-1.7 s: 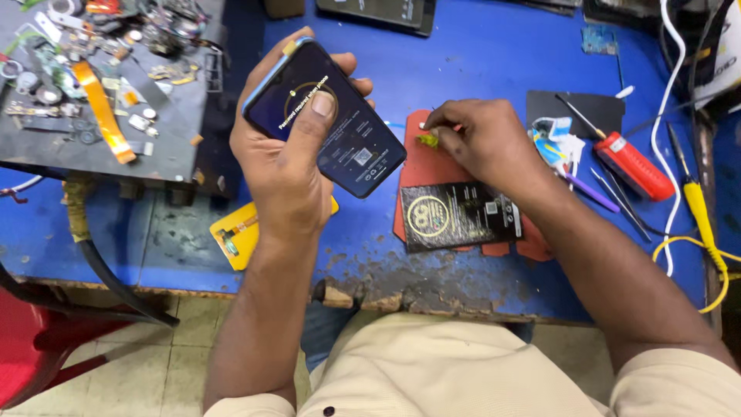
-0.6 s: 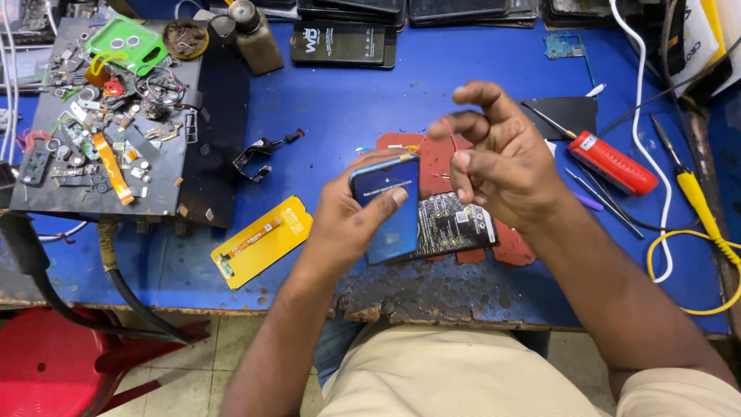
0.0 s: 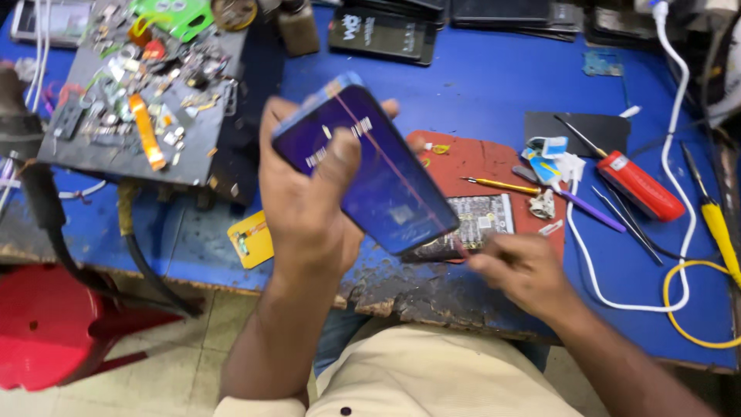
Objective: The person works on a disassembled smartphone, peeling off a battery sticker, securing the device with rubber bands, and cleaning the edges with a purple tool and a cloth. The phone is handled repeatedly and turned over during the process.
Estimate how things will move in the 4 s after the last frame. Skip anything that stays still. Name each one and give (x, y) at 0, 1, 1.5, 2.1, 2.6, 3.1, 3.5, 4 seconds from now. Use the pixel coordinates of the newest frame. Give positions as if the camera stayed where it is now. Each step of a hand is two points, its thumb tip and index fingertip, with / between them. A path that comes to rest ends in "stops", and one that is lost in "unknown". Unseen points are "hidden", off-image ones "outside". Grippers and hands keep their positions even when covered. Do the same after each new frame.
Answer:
blue smartphone: (366, 166) (418, 216) (428, 236) (430, 214) (328, 189) (420, 182) (430, 178) (368, 148)
pink rubber band: (399, 176) (433, 196) (456, 213) (415, 219) (315, 200) (406, 185) (383, 174) (350, 157)
green rubber band: (405, 153) (405, 153) (405, 153) (405, 153) (402, 166) (434, 150) (466, 134) (416, 145)
left hand: (344, 144)/(327, 143) (436, 206)/(436, 169) (445, 229)/(451, 190) (370, 224)/(394, 184) (335, 186)/(339, 165) (426, 176)/(424, 139) (437, 178)/(432, 144) (357, 125)/(347, 111)
right hand: (471, 262)/(486, 273) (462, 235)/(452, 192) (460, 224)/(464, 196) (456, 196)/(472, 141) (420, 171)/(418, 159) (442, 136)/(441, 142) (488, 127)/(483, 111) (458, 216)/(463, 218)

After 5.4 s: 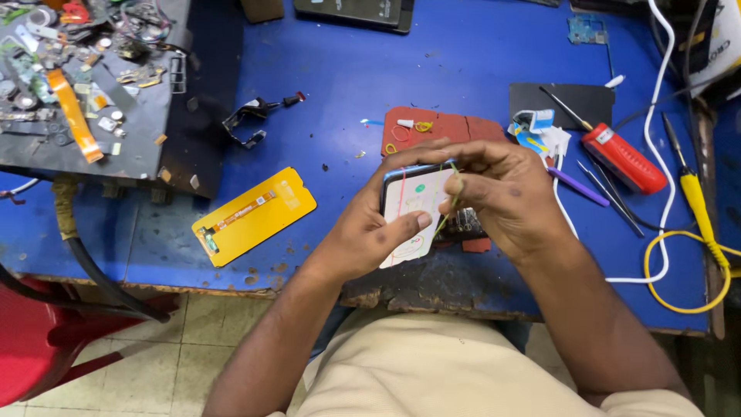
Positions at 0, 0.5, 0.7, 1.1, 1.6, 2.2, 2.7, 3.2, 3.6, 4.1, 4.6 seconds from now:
blue smartphone: (413, 214) (336, 171) (333, 169) (394, 199) (419, 208) (414, 203) (435, 212) (418, 218) (407, 216) (426, 154) (313, 187)
pink rubber band: (401, 199) (323, 176) (319, 175) (377, 191) (409, 195) (393, 186) (445, 201) (409, 196) (386, 212) (424, 143) (336, 194)
green rubber band: (448, 203) (357, 160) (353, 160) (415, 185) (442, 197) (437, 190) (443, 192) (448, 194) (426, 213) (431, 174) (307, 189)
yellow rubber band: (423, 126) (423, 126) (423, 129) (436, 137) (498, 158) (513, 206) (442, 217) (442, 198) (435, 179) hidden hidden
left hand: (426, 220)/(433, 156) (361, 166)/(333, 93) (351, 157)/(334, 100) (404, 194)/(414, 137) (430, 214)/(444, 181) (428, 203)/(445, 195) (418, 232)/(424, 206) (443, 209)/(454, 201) (424, 196)/(436, 173) (342, 148)/(381, 120) (325, 171)/(338, 145)
right hand: (453, 182)/(443, 159) (448, 142)/(441, 131) (429, 135)/(428, 120) (457, 140)/(451, 139) (497, 170)/(487, 133) (630, 183)/(606, 227) (429, 238)/(433, 189) (487, 186)/(492, 177) (471, 174)/(484, 155) (448, 131)/(452, 96) (395, 176)/(388, 163)

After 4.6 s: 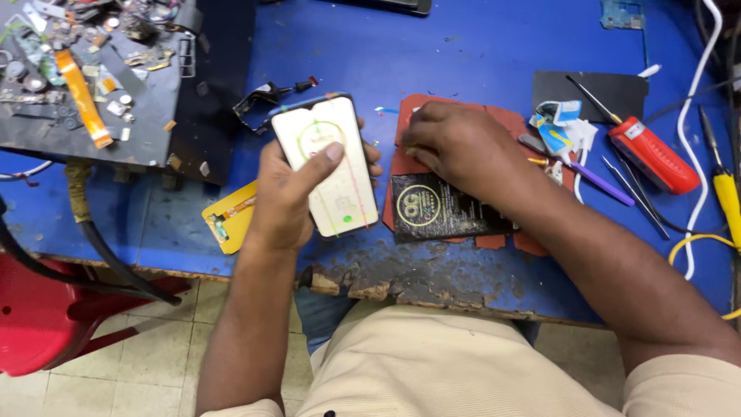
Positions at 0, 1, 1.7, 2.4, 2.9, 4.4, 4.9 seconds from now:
blue smartphone: (328, 166) (425, 186) (390, 200) (427, 204) (442, 206) (388, 185) (367, 183)
pink rubber band: (352, 174) (446, 194) (405, 206) hidden hidden (404, 193) (384, 180)
green rubber band: (321, 168) (416, 190) (366, 198) (393, 205) (414, 211) (369, 187) (350, 180)
yellow rubber band: hidden (481, 135) (528, 192) (425, 211) (514, 194) (387, 142) (350, 143)
left hand: (340, 148)/(354, 121) (435, 206)/(448, 175) (408, 189)/(424, 175) (422, 225)/(435, 202) (455, 220)/(470, 188) (399, 206)/(412, 192) (379, 195)/(389, 182)
right hand: (414, 155)/(407, 141) (471, 209)/(462, 114) (673, 193)/(629, 234) (452, 221)/(481, 187) (563, 169)/(553, 174) (423, 118)/(427, 79) unknown

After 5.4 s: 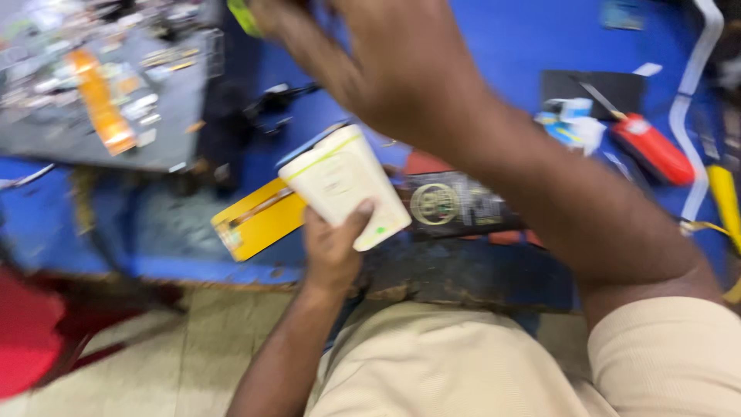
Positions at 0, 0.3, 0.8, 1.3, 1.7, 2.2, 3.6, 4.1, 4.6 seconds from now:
blue smartphone: (345, 185) (378, 193) (405, 194) (424, 192) (475, 201) (439, 205) (509, 250) (479, 202) (456, 203)
pink rubber band: (393, 184) (401, 187) (418, 192) (445, 195) (450, 202) (457, 210) hidden hidden (473, 207)
green rubber band: (354, 194) (360, 202) (385, 195) (407, 195) (412, 198) (419, 202) (515, 251) (474, 225) (437, 202)
yellow rubber band: hidden hidden (426, 255) (431, 250) hidden hidden hidden hidden (439, 265)
yellow rubber band: (324, 156) (369, 170) (391, 137) (423, 145) (436, 161) (450, 179) (497, 260) (493, 179) (469, 154)
yellow-green rubber band: (242, 16) (451, 174) (530, 146) (524, 157) (468, 206) (471, 210) (559, 226) (480, 199) (462, 182)
left hand: (370, 206)/(375, 181) (402, 213)/(401, 182) (412, 213)/(437, 188) (442, 213)/(462, 184) (450, 225)/(446, 212) (447, 213)/(456, 207) (466, 262)/(509, 217) (492, 214)/(487, 177) (419, 163)/(481, 181)
right hand: (275, 28)/(291, 28) (465, 170)/(465, 178) (529, 164)/(524, 123) (516, 183)/(515, 125) (474, 245)/(469, 172) (517, 206)/(541, 227) (557, 261)/(531, 211) (536, 199)/(557, 182) (506, 199)/(505, 191)

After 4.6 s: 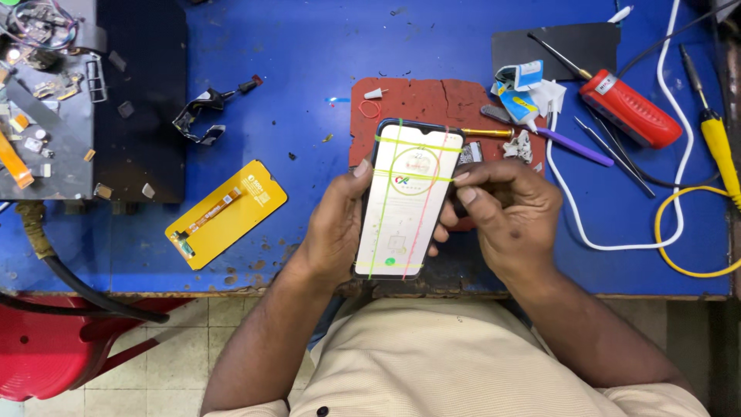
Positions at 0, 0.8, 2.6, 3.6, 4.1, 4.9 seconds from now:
blue smartphone: (406, 199) (397, 203) (310, 174) (378, 196) (372, 187) (382, 202)
pink rubber band: (425, 203) (414, 207) (288, 173) (357, 193) (350, 188) (359, 201)
green rubber band: (386, 199) (373, 202) (321, 164) (397, 190) (396, 177) hidden
yellow rubber band: (388, 266) (387, 268) hidden (378, 167) (378, 161) hidden
yellow rubber band: (418, 145) (403, 144) (331, 229) hidden hidden hidden
yellow-green rubber band: (412, 176) (400, 176) (327, 212) hidden hidden hidden
red rubber band: hidden hidden hidden (455, 138) (469, 189) (431, 223)
left hand: (360, 158)/(437, 172) (341, 150)/(432, 171) (320, 195)/(330, 172) (384, 217)/(397, 191) (385, 211)/(396, 198) (389, 223)/(401, 207)
right hand: (467, 190)/(467, 182) (469, 190)/(464, 182) (173, 56)/(174, 31) (451, 161)/(435, 122) (488, 180)/(510, 187) (445, 232)/(470, 234)

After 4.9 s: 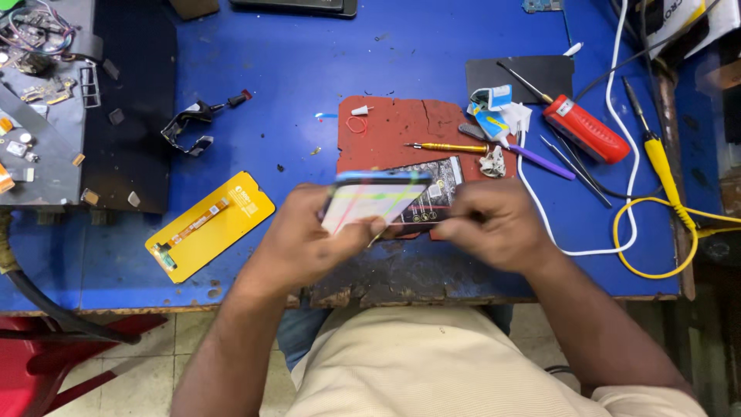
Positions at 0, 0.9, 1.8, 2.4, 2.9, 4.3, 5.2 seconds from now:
blue smartphone: (373, 203) (404, 178) (393, 209) (405, 178) (377, 210) (378, 167) hidden
pink rubber band: (351, 203) hidden (372, 207) (369, 204) (367, 201) (395, 156) hidden
green rubber band: hidden hidden (410, 212) (398, 219) (388, 225) (363, 177) hidden
yellow rubber band: hidden hidden (401, 164) (414, 174) (425, 182) (402, 225) hidden
yellow rubber band: hidden hidden (375, 275) (349, 262) (329, 252) (357, 121) hidden
yellow-green rubber band: hidden hidden (379, 252) (364, 243) (352, 236) (371, 150) hidden
red rubber band: (417, 224) (396, 189) (391, 204) (388, 193) (394, 204) (393, 196) hidden
left hand: (381, 222)/(390, 208) (402, 210)/(393, 160) (347, 180)/(415, 179) (393, 209)/(391, 164) (327, 164)/(369, 176) (277, 124)/(325, 94) (326, 290)/(326, 286)
right hand: (431, 231)/(452, 233) (444, 178)/(474, 131) (445, 170)/(481, 137) (404, 179)/(436, 135) (446, 160)/(417, 156) (431, 212)/(396, 180) (557, 129)/outside

